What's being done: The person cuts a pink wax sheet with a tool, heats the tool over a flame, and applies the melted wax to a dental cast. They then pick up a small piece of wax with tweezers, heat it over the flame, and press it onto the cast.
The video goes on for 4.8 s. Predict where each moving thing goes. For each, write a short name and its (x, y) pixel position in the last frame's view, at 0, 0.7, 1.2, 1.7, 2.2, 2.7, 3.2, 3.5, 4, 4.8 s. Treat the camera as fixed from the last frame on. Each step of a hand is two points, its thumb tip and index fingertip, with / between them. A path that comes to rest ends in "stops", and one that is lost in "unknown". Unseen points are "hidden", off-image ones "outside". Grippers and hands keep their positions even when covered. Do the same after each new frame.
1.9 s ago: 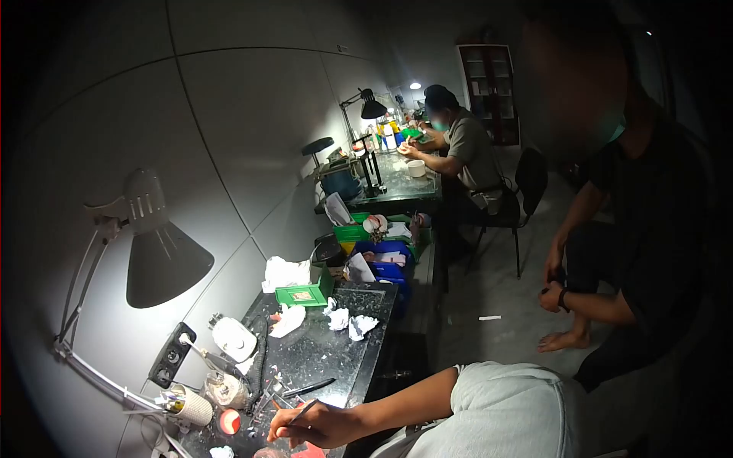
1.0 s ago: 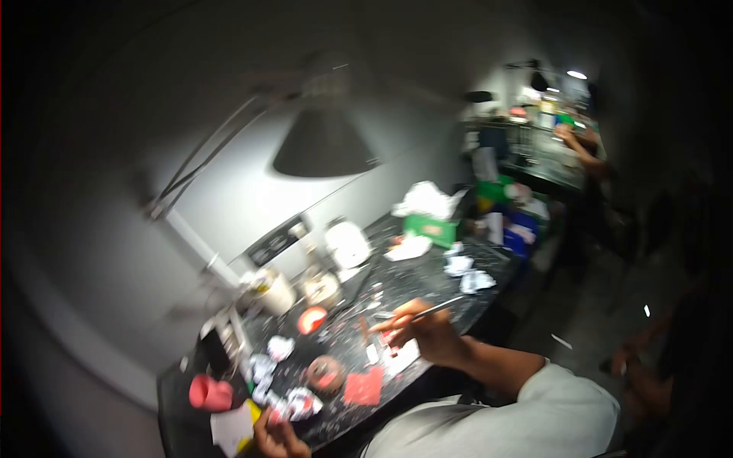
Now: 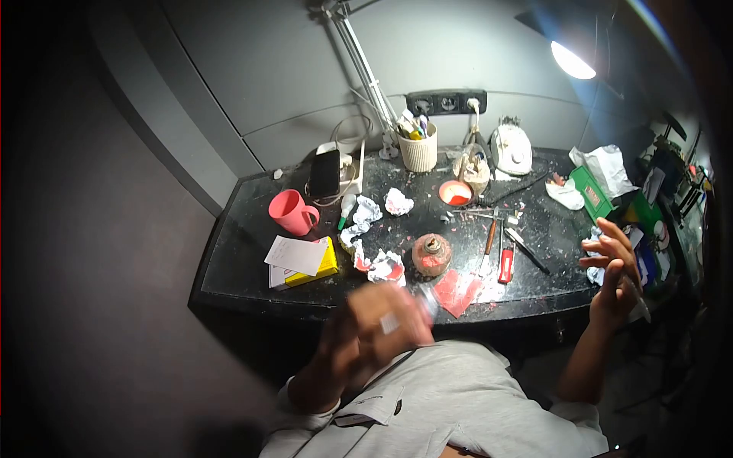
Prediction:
slim metal wax carving tool: (636, 298) (602, 248) (593, 250) (586, 249) stops
dental cast with pink wax plate: (421, 305) (348, 284) (364, 269) (346, 265) (353, 272) (329, 278) (335, 302) (344, 309) (351, 289) (350, 300)
left hand: (422, 327)/(414, 305) (362, 284)/(357, 271) (384, 270)/(371, 259) (369, 273)/(361, 261) (380, 282)/(375, 269) (317, 276)/(338, 252) (297, 273)/(354, 275) (332, 276)/(364, 280) (375, 296)/(365, 268) (385, 296)/(366, 269)
right hand: (619, 263)/(604, 233) (586, 226)/(576, 218) (576, 226)/(568, 220) stops

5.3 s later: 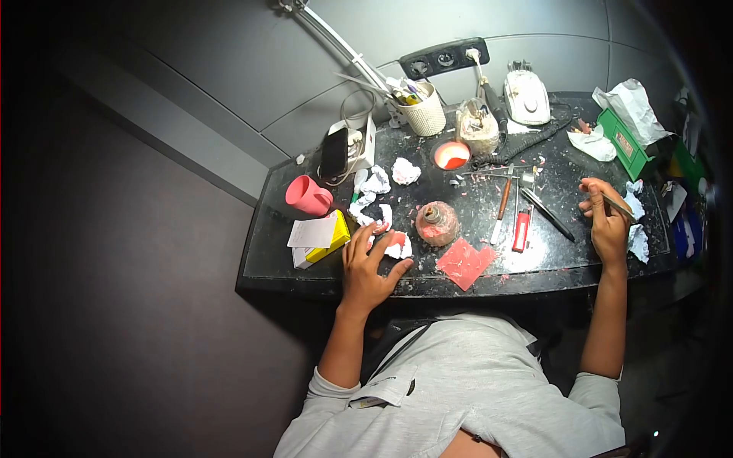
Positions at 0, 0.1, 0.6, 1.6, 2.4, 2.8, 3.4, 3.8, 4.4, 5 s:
slim metal wax carving tool: (616, 207) (616, 206) (612, 208) (580, 221) (510, 202) stops
small dental cast with pink wax: (397, 245) (393, 239) (373, 222) stops
white plaster dental cast: (405, 172) (405, 172) (405, 172) (365, 184) (394, 244) stops
left hand: (410, 261)/(395, 230) (402, 253)/(387, 223) (381, 230)/(366, 207) (382, 197)/(355, 162) (408, 253)/(384, 225) stops
right hand: (591, 182)/(584, 179) (591, 182)/(584, 179) (589, 182)/(584, 181) (581, 208)/(580, 196) (486, 270)/(477, 246) (490, 281)/(487, 252) (473, 263)/(462, 254) (492, 270)/(484, 245) (494, 277)/(491, 259) (491, 282)/(493, 259)

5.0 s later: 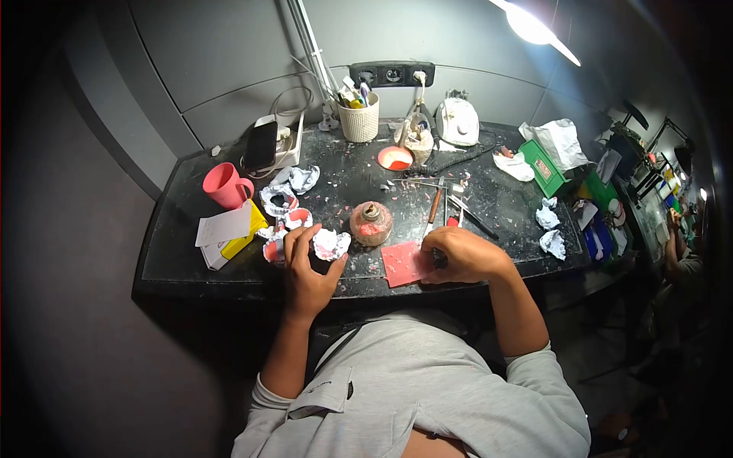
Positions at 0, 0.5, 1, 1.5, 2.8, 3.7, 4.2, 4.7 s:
slim metal wax carving tool: (446, 208) (446, 208) (446, 208) (446, 208) (446, 208) (446, 208) (479, 237) (456, 212)
pink wax sheet: (404, 263) (427, 233) (414, 129) (407, 134) (398, 252) (400, 279) (395, 285) hidden
white plaster dental cast: (331, 244) (331, 245) (330, 246) (330, 247) (356, 250) stops
red lighter: (452, 221) (452, 221) (452, 221) (452, 221) (452, 221) (452, 221) (452, 221) (426, 209)
left hand: (342, 255)/(320, 224) (342, 256)/(320, 225) (342, 257)/(317, 226) (342, 258)/(318, 227) (373, 262)/(381, 253) (381, 278)/(388, 272) (376, 282)/(383, 278) unknown
right hand: (430, 278)/(431, 257) (453, 253)/(452, 226) (431, 152)/(428, 126) (429, 155)/(424, 131) (437, 281)/(457, 270) (466, 225)/(459, 219) (508, 228)/(503, 227) (481, 205)/(475, 204)

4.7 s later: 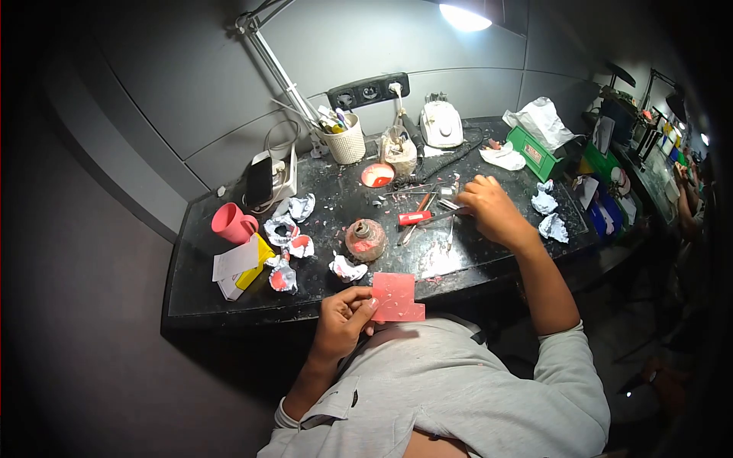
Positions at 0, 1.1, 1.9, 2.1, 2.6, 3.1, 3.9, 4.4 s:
slim metal wax carving tool: (444, 215) (529, 195) (474, 245) (472, 245) (487, 260) (497, 267) (473, 251) (465, 252)
right hand: (469, 204)/(463, 204) (505, 202)/(503, 201) (463, 241)/(457, 232) (461, 240)/(457, 234) (473, 252)/(470, 250) (482, 258)/(480, 258) (460, 245)/(457, 238) (452, 245)/(449, 241)

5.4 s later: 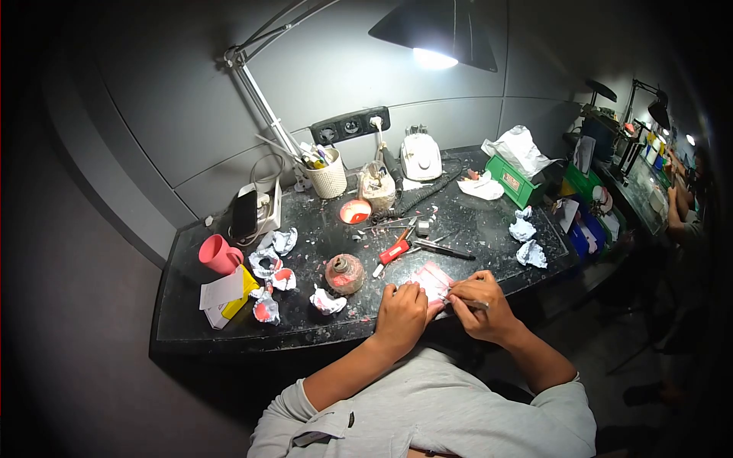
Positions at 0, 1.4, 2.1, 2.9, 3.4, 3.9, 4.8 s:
slim metal wax carving tool: (468, 301) hidden (413, 261) (413, 261) (413, 261) hidden hidden
narrow pink wax strip: hidden (429, 268) (449, 244) (404, 238) (384, 238) (350, 251) (342, 252)
white plaster dental cast: (328, 301) (328, 301) (328, 301) (311, 295) (339, 294) (312, 279) (309, 285)
left hand: (439, 306)/(422, 299) (320, 310)/(303, 290) (332, 309)/(308, 283) (321, 310)/(289, 275) (353, 304)/(329, 271) (329, 288)/(304, 260) (325, 291)/(300, 267)
right hand: (454, 297)/(453, 297) (441, 270)/(445, 268) (452, 243)/(456, 244) (418, 238)/(420, 241) (402, 234)/(407, 234) (367, 251)/(374, 244) (355, 245)/(363, 250)

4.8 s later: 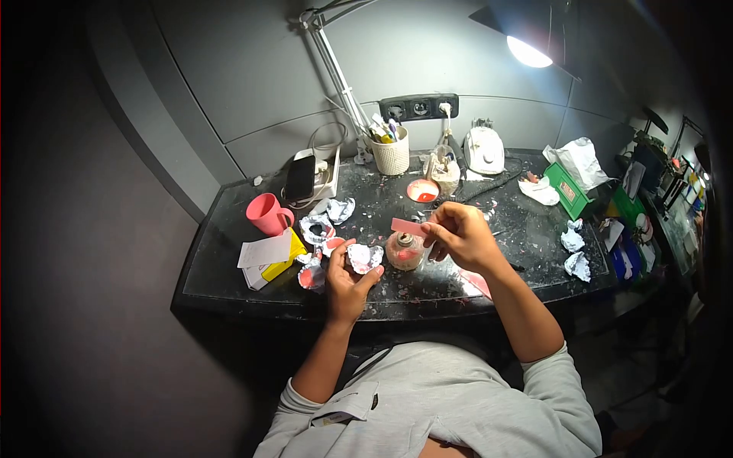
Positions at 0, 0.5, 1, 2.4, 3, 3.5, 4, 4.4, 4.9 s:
narrow pink wax strip: (409, 228) (405, 231) (416, 232) (397, 247) (454, 238) (441, 229) (416, 227) (416, 231) (422, 235)
right hand: (423, 224)/(430, 230) (420, 221)/(423, 231) (431, 221)/(435, 232) (417, 236)/(417, 236) (453, 220)/(449, 221) (446, 230)/(442, 228) (425, 234)/(427, 231) (423, 237)/(425, 233) (433, 230)/(433, 232)

